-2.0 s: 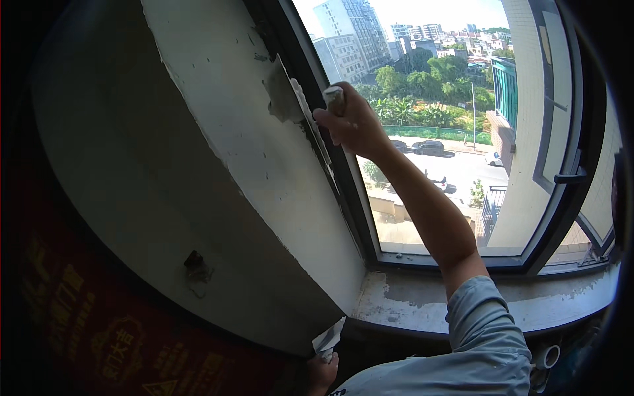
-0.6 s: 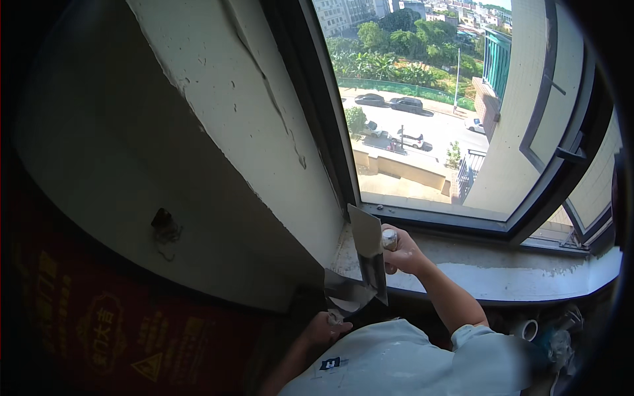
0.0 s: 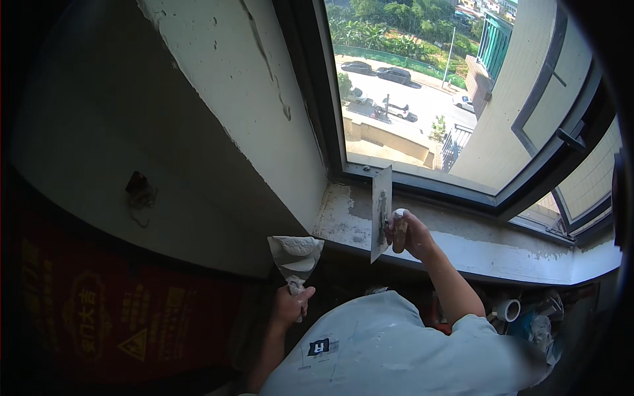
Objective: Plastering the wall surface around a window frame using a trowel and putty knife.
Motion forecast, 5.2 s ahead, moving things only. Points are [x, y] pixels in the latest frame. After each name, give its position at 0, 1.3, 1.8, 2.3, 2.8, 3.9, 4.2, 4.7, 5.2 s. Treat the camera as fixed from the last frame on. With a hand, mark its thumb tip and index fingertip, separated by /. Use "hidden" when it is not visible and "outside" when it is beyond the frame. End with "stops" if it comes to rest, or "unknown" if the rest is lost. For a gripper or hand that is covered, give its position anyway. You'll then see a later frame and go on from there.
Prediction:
rectangular steel plastering trowel: [382, 215] hidden hidden hidden hidden [287, 146] [311, 195] [380, 194] [357, 245]
wide putty knife: [295, 260] hidden hidden hidden hidden [220, 302] [233, 314] [291, 280] [317, 255]
left hand: [309, 290]/[305, 300] [253, 284]/[252, 290] [254, 266]/[254, 273] [249, 282]/[248, 289] [231, 309]/[229, 315] [230, 327]/[227, 334] [242, 321]/[236, 322] [306, 306]/[300, 317] [324, 295]/[314, 303]

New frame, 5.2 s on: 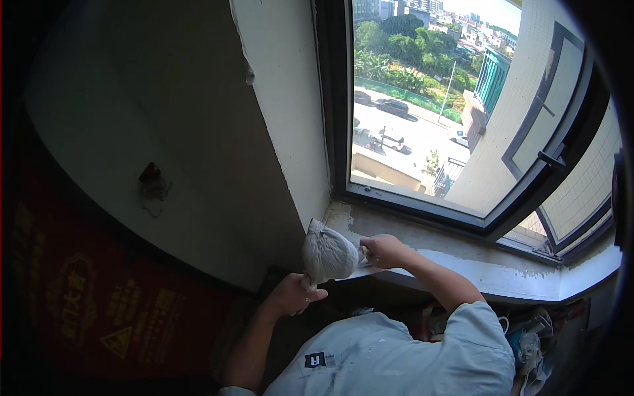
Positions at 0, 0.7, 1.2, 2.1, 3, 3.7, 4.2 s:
rectangular steel plastering trowel: [355, 253] [341, 230] [325, 226] [324, 224] [326, 222] [321, 204] [311, 161]
wide putty knife: [321, 257] [268, 313] [261, 322] [258, 321] [254, 329] [264, 322] [269, 309]
left hand: [325, 295]/[316, 302] [291, 337]/[286, 343] [288, 342]/[283, 347] [280, 340]/[278, 347] [279, 347]/[277, 354] [286, 340]/[284, 344] [291, 332]/[290, 338]
right hand: [367, 253]/[365, 247] [350, 246]/[347, 240] [334, 243]/[328, 235] [335, 241]/[330, 233] [335, 240]/[333, 233] [334, 221]/[326, 213] [329, 178]/[318, 168]

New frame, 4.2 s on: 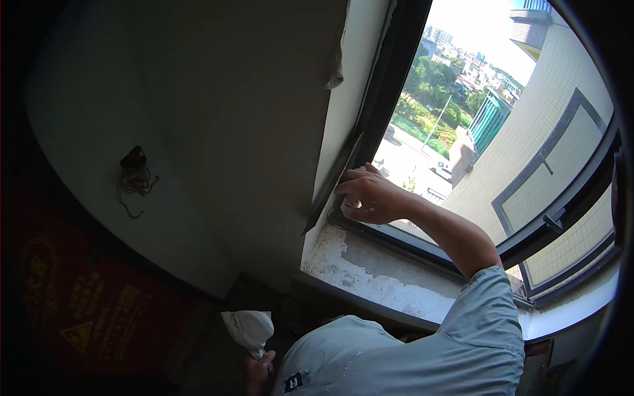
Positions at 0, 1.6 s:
wide putty knife: [250, 331] [246, 314]
left hand: [272, 357]/[270, 363] [269, 316]/[266, 316]

